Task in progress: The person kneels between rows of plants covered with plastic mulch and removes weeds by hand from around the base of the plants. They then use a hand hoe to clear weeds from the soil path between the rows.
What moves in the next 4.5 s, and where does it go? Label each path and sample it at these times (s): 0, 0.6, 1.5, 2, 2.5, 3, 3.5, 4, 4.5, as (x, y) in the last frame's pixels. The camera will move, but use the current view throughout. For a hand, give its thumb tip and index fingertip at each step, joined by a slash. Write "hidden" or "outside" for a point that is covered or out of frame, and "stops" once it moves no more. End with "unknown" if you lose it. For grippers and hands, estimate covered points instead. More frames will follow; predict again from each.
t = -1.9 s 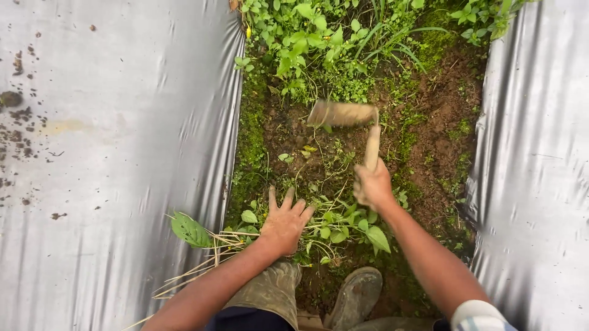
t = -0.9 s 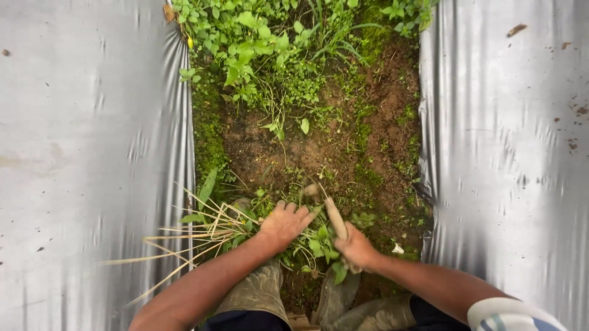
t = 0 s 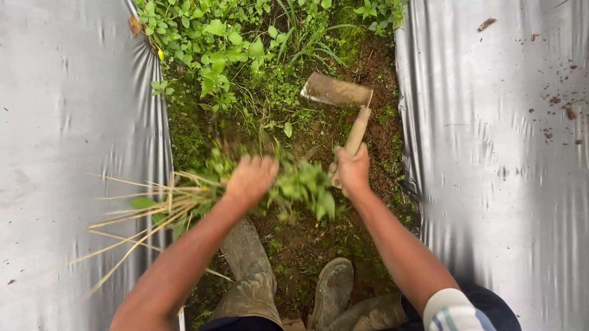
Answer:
hand hoe with wooden handle: (357, 114) (330, 177) (336, 142) (326, 136) (301, 115) (282, 97) (263, 98) (268, 61) (289, 160)
bundle of leafy weeds and dry stalks: (244, 187) (252, 242) (232, 216) (233, 210) (228, 203) (228, 199) (231, 199) (232, 199) (242, 215)
left hand: (256, 182)/(271, 166) (282, 246)/(278, 234) (252, 194)/(260, 177) (251, 189)/(259, 169) (247, 180)/(250, 158) (244, 183)/(247, 156) (242, 185)/(247, 154) (241, 184)/(246, 154) (254, 201)/(266, 177)
right hand: (337, 152)/(342, 148) (313, 214)/(318, 208) (307, 176)/(314, 173) (294, 164)/(300, 162) (275, 140)/(277, 145) (263, 127)/(269, 128) (255, 132)/(260, 130) (257, 104)/(263, 100) (295, 195)/(298, 189)

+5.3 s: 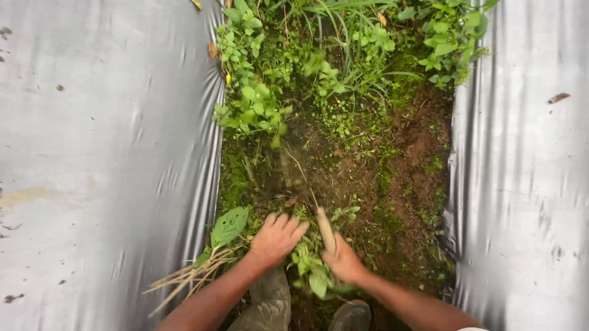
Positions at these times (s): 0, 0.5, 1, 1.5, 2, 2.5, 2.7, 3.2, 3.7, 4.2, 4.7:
hand hoe with wooden handle: (321, 215) (329, 219) (387, 138) (361, 132) (329, 116) (312, 145) (318, 155) (306, 103) (356, 131) (307, 125) (313, 130)
bundle of leafy weeds and dry stalks: (271, 248) (281, 242) (281, 264) (266, 239) stops
left hand: (282, 241)/(307, 223) (290, 241)/(308, 220) (282, 257)/(304, 245) (276, 230)/(282, 205) (274, 233)/(279, 207) stops
right hand: (323, 248)/(322, 227) (334, 253)/(335, 239) (360, 164)/(366, 164) (337, 157)/(344, 157) (313, 150)/(319, 147) (300, 179)/(306, 176) (323, 192)/(327, 187) (299, 145)/(303, 138) (336, 171)/(343, 165) (299, 158)/(300, 151) (307, 166)/(311, 160)

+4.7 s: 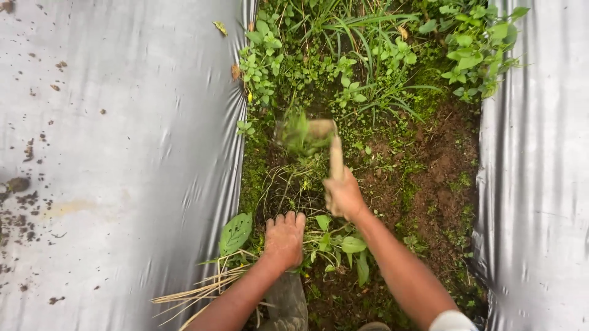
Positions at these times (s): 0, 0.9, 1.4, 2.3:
hand hoe with wooden handle: (331, 145) (385, 159) (385, 159) (335, 152)
bundle of leafy weeds and dry stalks: (282, 248) (316, 250) (316, 250) (298, 254)
small green weed sprig: hidden (317, 120) (327, 150) (312, 174)
left hand: (290, 248)/(297, 224) (296, 120)/(293, 122) (312, 163)/(309, 169) (287, 251)/(320, 221)
right hand: (325, 181)/(329, 175) (362, 192)/(368, 190) (366, 190)/(371, 189) (332, 191)/(335, 187)

